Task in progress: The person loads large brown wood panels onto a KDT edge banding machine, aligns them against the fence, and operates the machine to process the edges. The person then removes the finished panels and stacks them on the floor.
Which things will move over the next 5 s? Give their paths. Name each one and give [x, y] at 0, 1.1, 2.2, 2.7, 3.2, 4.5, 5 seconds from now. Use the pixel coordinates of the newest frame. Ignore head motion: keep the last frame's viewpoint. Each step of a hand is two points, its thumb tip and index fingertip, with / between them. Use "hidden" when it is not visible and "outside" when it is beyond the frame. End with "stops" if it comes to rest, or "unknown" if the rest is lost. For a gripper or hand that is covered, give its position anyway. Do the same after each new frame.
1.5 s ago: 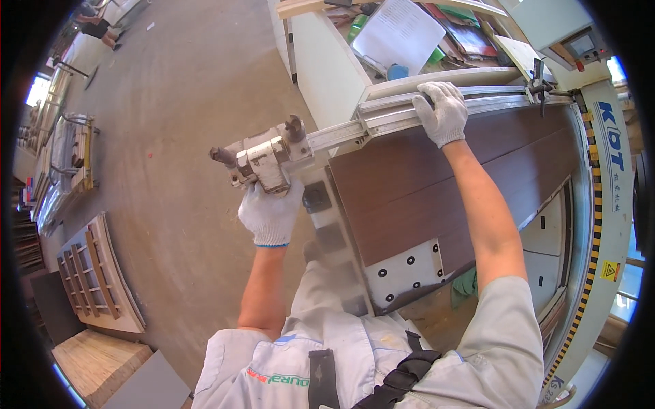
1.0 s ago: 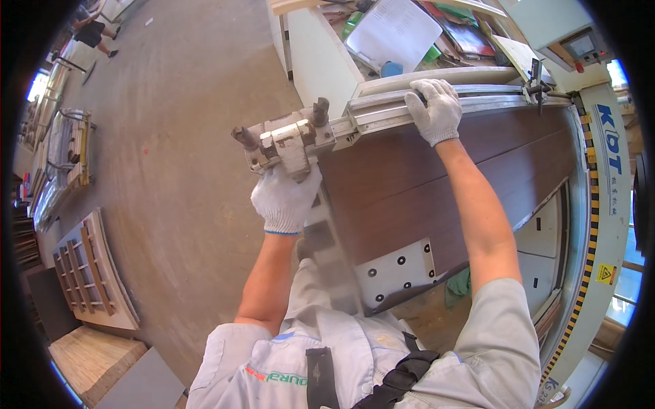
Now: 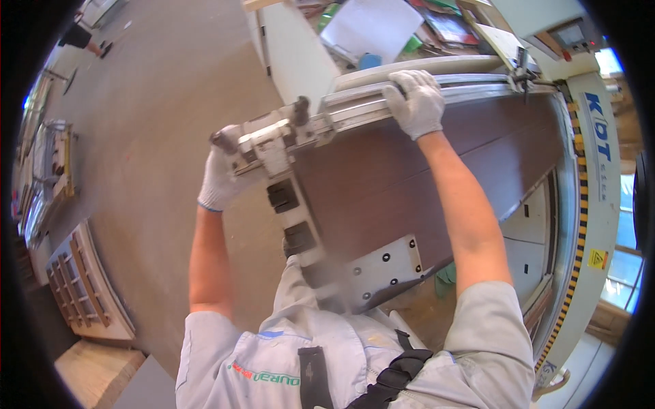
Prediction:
metal sliding fence stop with clamp knobs: [266, 142] [266, 143] [262, 140] [259, 140] [256, 139] [286, 140] [286, 139]
left hand: [263, 164]/[246, 130] [262, 158]/[256, 132] [247, 137]/[263, 123] [247, 134]/[263, 120] [235, 133]/[255, 125] [300, 178]/[284, 188] [301, 183]/[283, 180]

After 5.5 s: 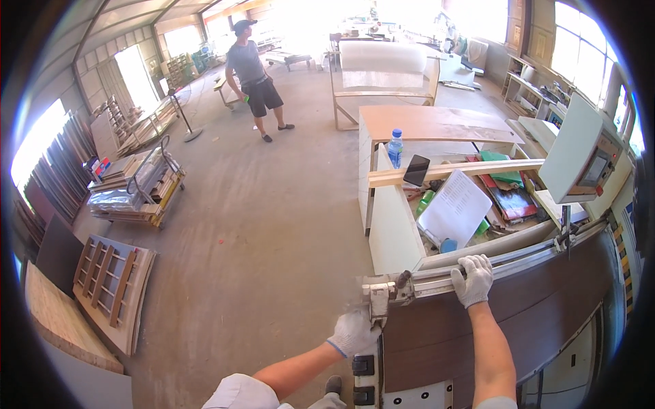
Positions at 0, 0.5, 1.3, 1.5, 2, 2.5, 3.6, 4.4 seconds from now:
left hand: [380, 326]/[364, 318] [384, 326]/[376, 317] [379, 323]/[377, 313] [378, 323]/[380, 312] [378, 323]/[378, 313] [378, 322]/[369, 312] [407, 382]/[379, 348] [403, 384]/[381, 348]
right hand: [454, 270]/[462, 263] [453, 271]/[461, 263] [452, 267]/[460, 259] [454, 268]/[462, 260] [452, 268]/[461, 261] [451, 268]/[461, 260] [470, 317]/[482, 294] [504, 349]/[516, 311]

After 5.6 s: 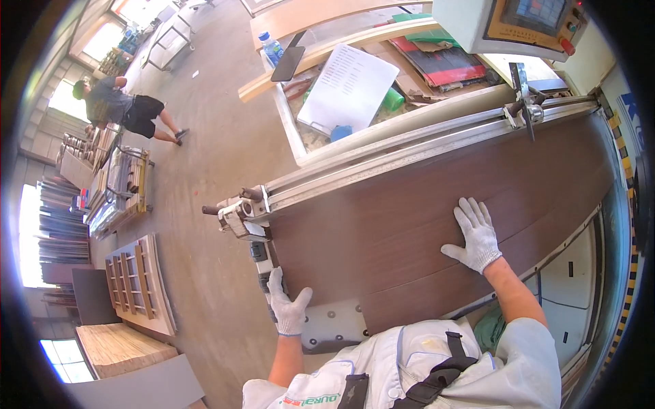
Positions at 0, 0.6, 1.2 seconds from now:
right hand: [448, 248]/[459, 208] [440, 247]/[458, 202] [451, 226]/[480, 189]

